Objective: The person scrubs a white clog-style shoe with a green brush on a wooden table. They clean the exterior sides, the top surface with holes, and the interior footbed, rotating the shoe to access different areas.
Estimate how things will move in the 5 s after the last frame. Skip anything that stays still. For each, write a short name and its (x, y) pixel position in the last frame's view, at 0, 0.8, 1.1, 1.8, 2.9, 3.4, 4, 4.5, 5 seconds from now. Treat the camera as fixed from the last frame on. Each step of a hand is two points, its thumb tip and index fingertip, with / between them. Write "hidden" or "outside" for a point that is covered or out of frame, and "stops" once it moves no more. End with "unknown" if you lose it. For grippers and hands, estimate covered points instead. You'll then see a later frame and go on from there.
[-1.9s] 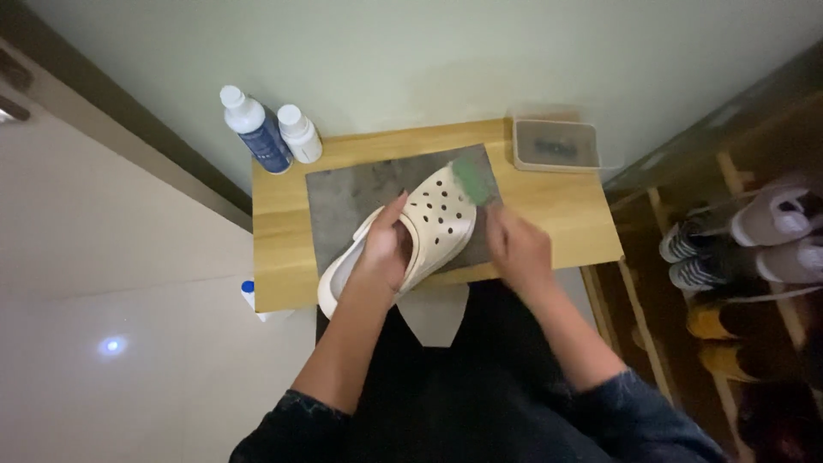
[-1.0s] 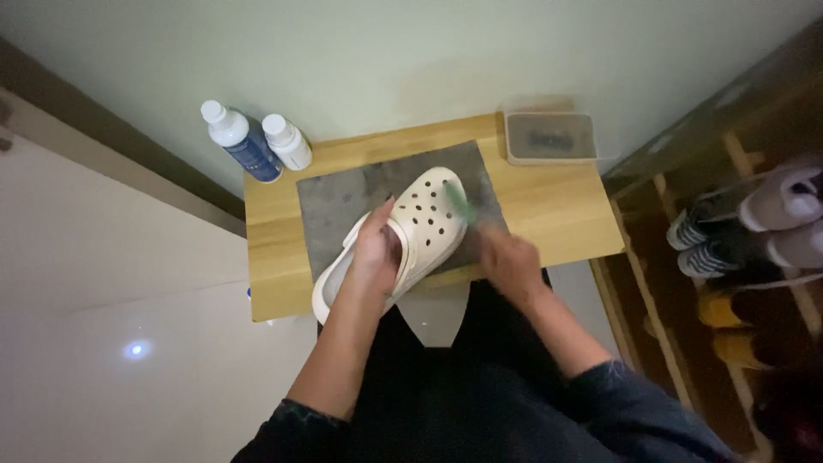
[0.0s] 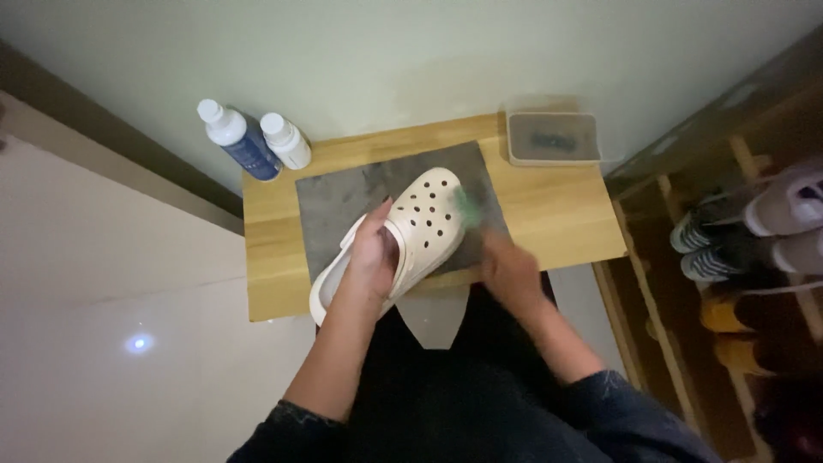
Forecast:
white clog shoe: (396, 244) (394, 244) (394, 243) (402, 227) stops
green scrub brush: (475, 221) (483, 221) (486, 218) (464, 208) (455, 201) (447, 196) (456, 218) (450, 226) (450, 240)
left hand: (392, 197)/(424, 204) (392, 192)/(433, 200) (390, 191)/(429, 197) (383, 185)/(413, 175) (388, 189)/(404, 180) (383, 188)/(399, 171) (372, 183)/(391, 167) (447, 192)/(428, 194) (436, 187)/(406, 180)
right hand: (487, 246)/(486, 246) (497, 245)/(495, 254) (491, 246)/(491, 248) (477, 241)/(478, 236) (466, 231)/(466, 212) (456, 216)/(455, 204) (463, 236)/(465, 231) (465, 250)/(458, 224) (462, 261)/(455, 243)

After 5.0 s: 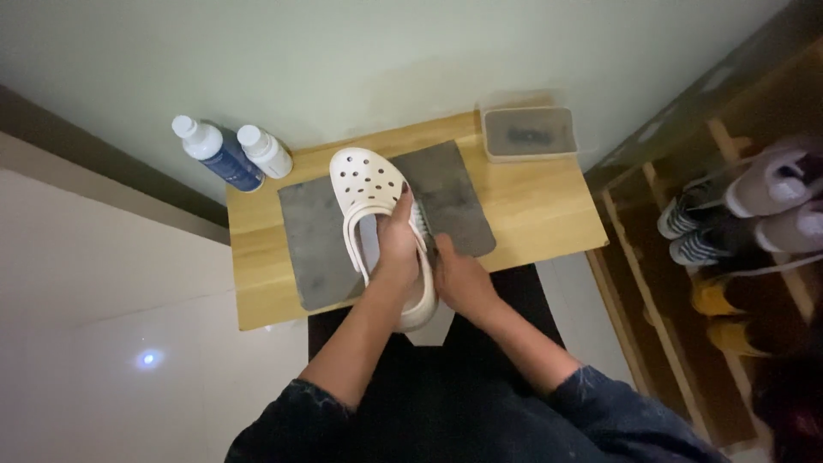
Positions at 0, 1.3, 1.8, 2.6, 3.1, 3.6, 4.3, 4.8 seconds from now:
green scrub brush: (430, 242) (420, 198) (430, 218) (441, 252) (448, 273) (453, 296) (531, 216) (448, 230)
left hand: (411, 191)/(384, 186) (395, 171)/(383, 183) (389, 177)/(379, 185) (389, 171)/(376, 182) (388, 188)/(379, 194) (389, 183)/(379, 186) (385, 257)/(396, 244) (404, 228)/(389, 239)
right hand: (442, 261)/(435, 244) (434, 209)/(430, 210) (446, 232)/(440, 226) (459, 273)/(462, 289) (469, 293)/(468, 301) (467, 296)/(469, 321) (545, 236)/(538, 232) (461, 237)/(454, 226)

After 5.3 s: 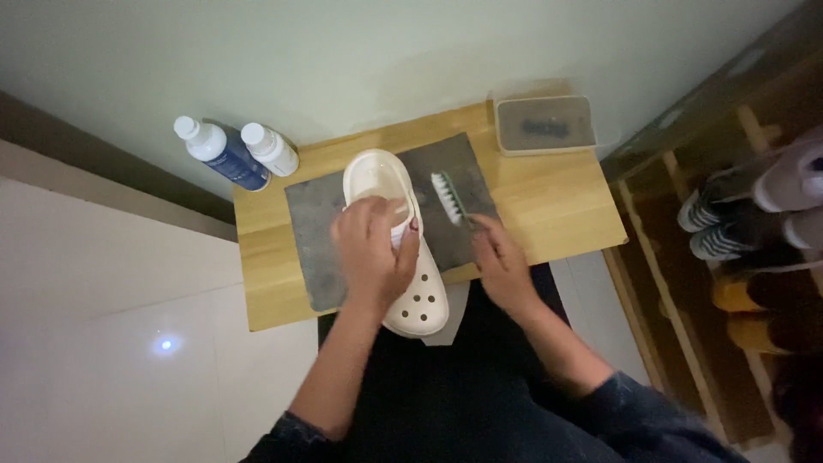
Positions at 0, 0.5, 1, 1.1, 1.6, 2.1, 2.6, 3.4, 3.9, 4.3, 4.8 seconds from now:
white clog shoe: (396, 243) (402, 239) (396, 245) (398, 244) (387, 250) (379, 249) (382, 250) (385, 250) (373, 245) (365, 252) (363, 251)
green scrub brush: (462, 216) (439, 212) (448, 183) (448, 166) (419, 168) (392, 133) (397, 110) (402, 155) (449, 153) (408, 205) (414, 196)
left hand: (413, 228)/(403, 204) (418, 225)/(415, 214) (419, 230)/(408, 220) (423, 232)/(420, 227) (423, 231)/(415, 225) (414, 227)/(410, 234) (419, 232)/(412, 236) (424, 229)/(417, 226) (407, 246)/(400, 238) (409, 239)/(394, 242) (411, 239)/(400, 234)
right hand: (480, 236)/(469, 217) (455, 231)/(445, 211) (465, 196)/(454, 182) (471, 169)/(457, 157) (421, 143)/(431, 140) (384, 107)/(393, 114) (412, 87)/(415, 79) (395, 140)/(387, 100) (464, 132)/(470, 103) (416, 193)/(416, 164) (433, 171)/(415, 135)

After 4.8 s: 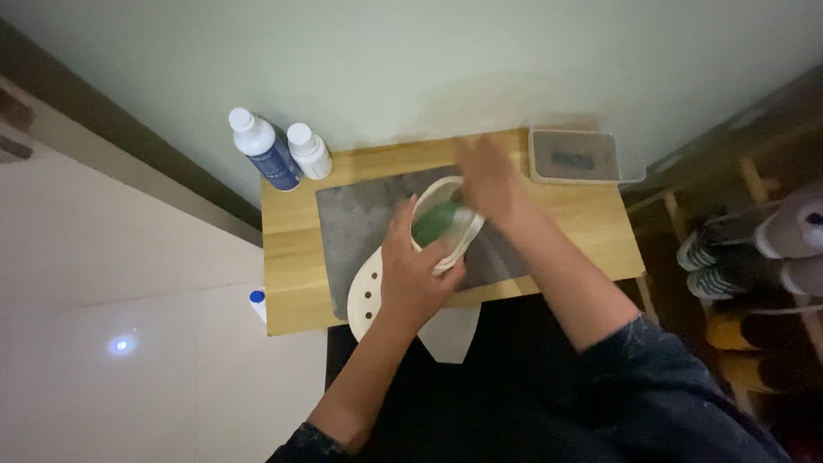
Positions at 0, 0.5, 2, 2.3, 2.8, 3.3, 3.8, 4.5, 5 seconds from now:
green scrub brush: (447, 211) (449, 215) (457, 186) (444, 205) (462, 202) (465, 198) (473, 187) stops
left hand: (458, 252)/(449, 245) (453, 252)/(440, 251) (458, 256)/(443, 252) (455, 255)/(441, 254) (459, 255)/(442, 255) (458, 255)/(440, 240) (461, 264)/(418, 209) stops
right hand: (469, 188)/(456, 151) (497, 163)/(505, 128) (472, 166)/(479, 143) (448, 174)/(457, 154) (483, 183)/(484, 170) (482, 181)/(489, 156) (491, 172)/(499, 161) (500, 170)/(497, 136) (491, 171)/(482, 131)

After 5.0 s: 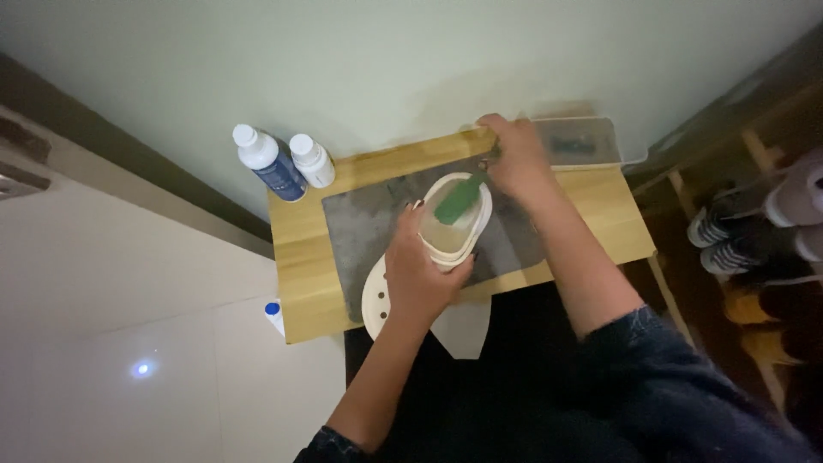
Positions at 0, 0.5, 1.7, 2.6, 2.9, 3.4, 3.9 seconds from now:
white clog shoe: (420, 257) (420, 258) (421, 261) (423, 252) (399, 241) (406, 246) (412, 247)
green scrub brush: (475, 184) (482, 186) (437, 204) (459, 200) (478, 199) (493, 193) (487, 218)
left hand: (472, 259)/(426, 207) (470, 256)/(422, 206) (472, 259)/(424, 208) (474, 254)/(431, 204) (454, 262)/(454, 216) (458, 280)/(437, 213) (470, 278)/(438, 216)
right hand: (492, 163)/(480, 124) (500, 165)/(486, 127) (447, 178)/(449, 175) (475, 181)/(469, 159) (500, 191)/(490, 166) (527, 188)/(534, 152) (523, 221)/(509, 192)

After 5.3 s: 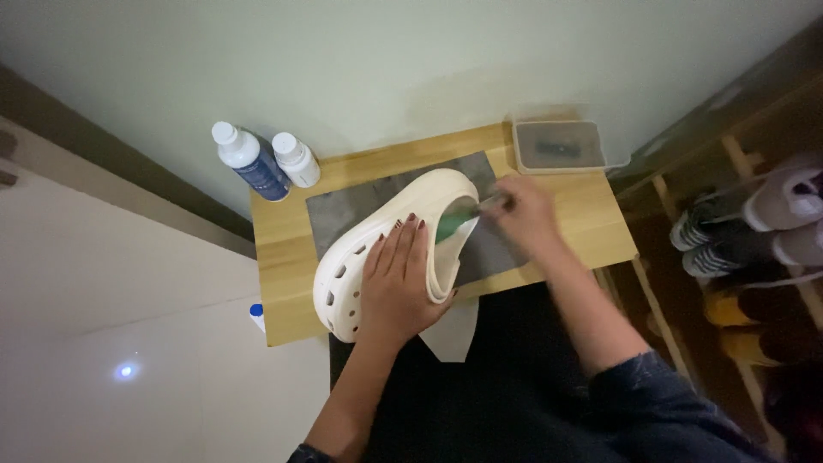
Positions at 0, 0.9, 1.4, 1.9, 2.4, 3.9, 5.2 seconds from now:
green scrub brush: (465, 213) (477, 202) (469, 209) (456, 213) (462, 199) (447, 213) (466, 201)
left hand: (453, 283)/(422, 224) (451, 283)/(418, 219) (452, 285)/(424, 225) (450, 283)/(416, 219) (448, 281)/(411, 214) stops
right hand: (488, 208)/(495, 191) (514, 195)/(532, 174) (493, 207)/(500, 170) (466, 211)/(482, 180) (479, 188)/(502, 155) (463, 213)/(467, 191) (499, 190)/(517, 156)

